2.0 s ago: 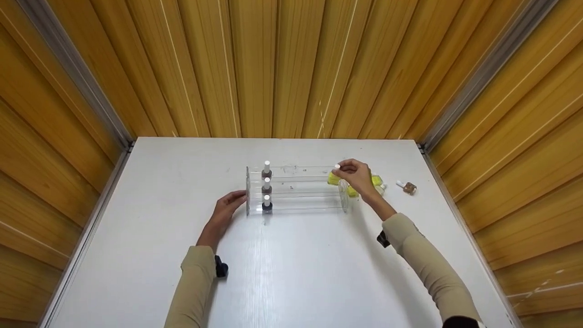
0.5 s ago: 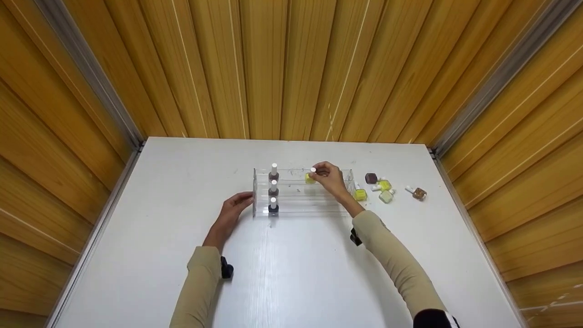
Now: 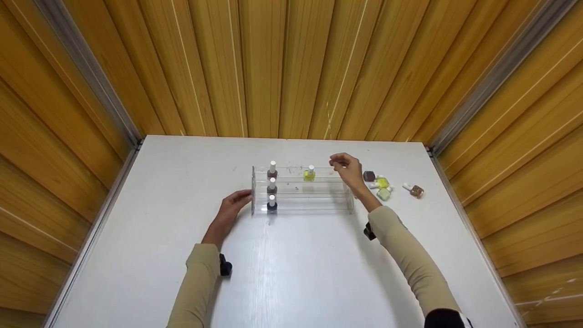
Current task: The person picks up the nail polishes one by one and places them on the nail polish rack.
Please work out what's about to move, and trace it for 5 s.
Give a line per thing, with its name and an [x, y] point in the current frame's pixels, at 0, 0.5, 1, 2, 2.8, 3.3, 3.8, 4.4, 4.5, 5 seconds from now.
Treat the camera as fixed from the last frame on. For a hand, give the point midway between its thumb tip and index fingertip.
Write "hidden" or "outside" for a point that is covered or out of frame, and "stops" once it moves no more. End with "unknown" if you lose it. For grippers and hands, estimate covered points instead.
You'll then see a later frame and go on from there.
yellow nail polish bottle: [358, 192] [358, 192] [358, 192] [362, 196] [368, 187] [354, 181] [331, 184] [311, 187] stops
right hand: [337, 164] [371, 176] [364, 183] [369, 188] [375, 182] [360, 176] [337, 180] [316, 184] stops

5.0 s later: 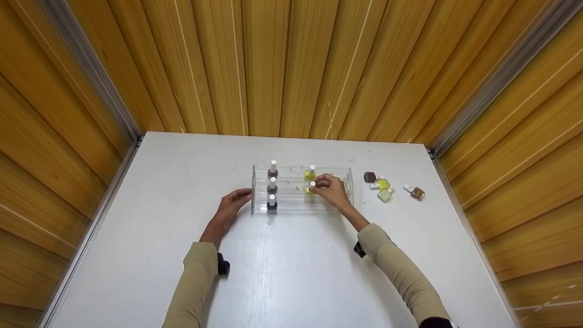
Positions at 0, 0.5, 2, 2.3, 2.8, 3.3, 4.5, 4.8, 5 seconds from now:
yellow nail polish bottle: [382, 184] [382, 184] hidden [375, 188] [370, 192] [372, 194] [361, 190] [347, 193] [336, 197]
right hand: [316, 188] [319, 185] [383, 184] [377, 190] [372, 196] [380, 190] [367, 185] [354, 189] [342, 193]

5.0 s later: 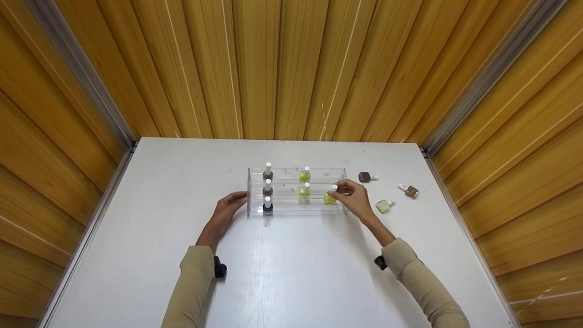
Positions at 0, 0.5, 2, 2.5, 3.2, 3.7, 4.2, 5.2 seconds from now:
yellow nail polish bottle: [331, 197] [314, 202] [306, 208] stops
pale green nail polish bottle: [383, 206] [383, 206] [383, 206] [383, 206] [384, 206] [386, 207] [383, 197] [353, 179]
right hand: [337, 193] [319, 199] [349, 193] [400, 198] [395, 204] [393, 202] [393, 192] [363, 174]

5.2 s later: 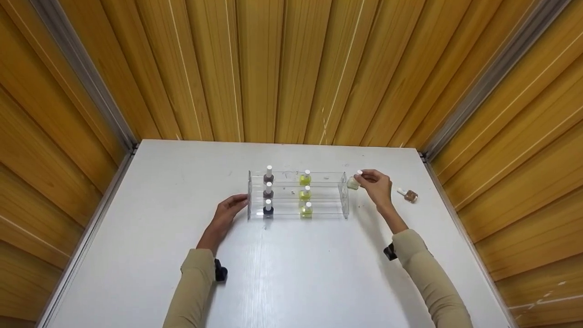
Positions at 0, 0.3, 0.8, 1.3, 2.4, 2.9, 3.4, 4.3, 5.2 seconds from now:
pale green nail polish bottle: [353, 182] [344, 177] [336, 178] stops
dark purple nail polish bottle: [365, 181] [365, 181] [365, 181] [365, 181] [365, 181] [363, 181] [365, 188] [369, 198] [366, 194]
right hand: [363, 177] [353, 172] [344, 175] [342, 175] [378, 187] [375, 184] [376, 187] stops

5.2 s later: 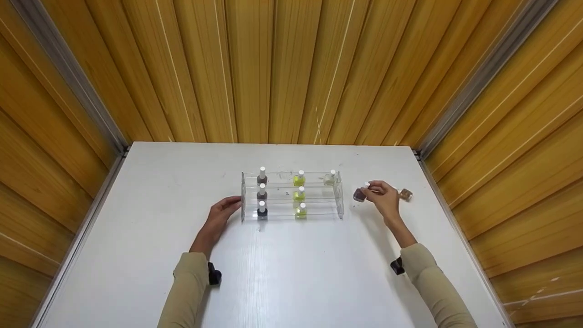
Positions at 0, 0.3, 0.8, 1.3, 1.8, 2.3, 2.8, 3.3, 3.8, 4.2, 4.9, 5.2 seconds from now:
dark purple nail polish bottle: [361, 193] [349, 193] [335, 192] [333, 193] stops
brown nail polish bottle: [405, 194] [405, 194] [405, 194] [405, 194] [405, 194] [405, 194] [405, 194] [403, 195] [400, 195] [401, 200] [396, 202] [388, 196]
right hand: [370, 190] [358, 189] [343, 188] [341, 191] [336, 193] [348, 189] [404, 180] [403, 189] [403, 197] [405, 202] [403, 195] [396, 192]

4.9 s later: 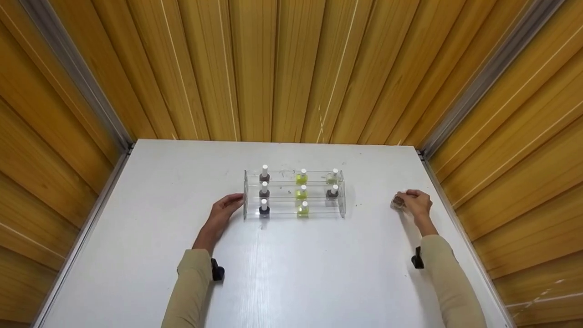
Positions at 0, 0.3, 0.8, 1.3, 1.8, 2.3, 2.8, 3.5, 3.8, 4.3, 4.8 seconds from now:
brown nail polish bottle: [398, 201] [390, 196] [375, 189] [360, 192] [348, 195] [338, 202] [335, 205] stops
right hand: [406, 195] [399, 192] [383, 184] [367, 187] [355, 191] [345, 201] [342, 204] [337, 208] [337, 208] [344, 201] [364, 195]

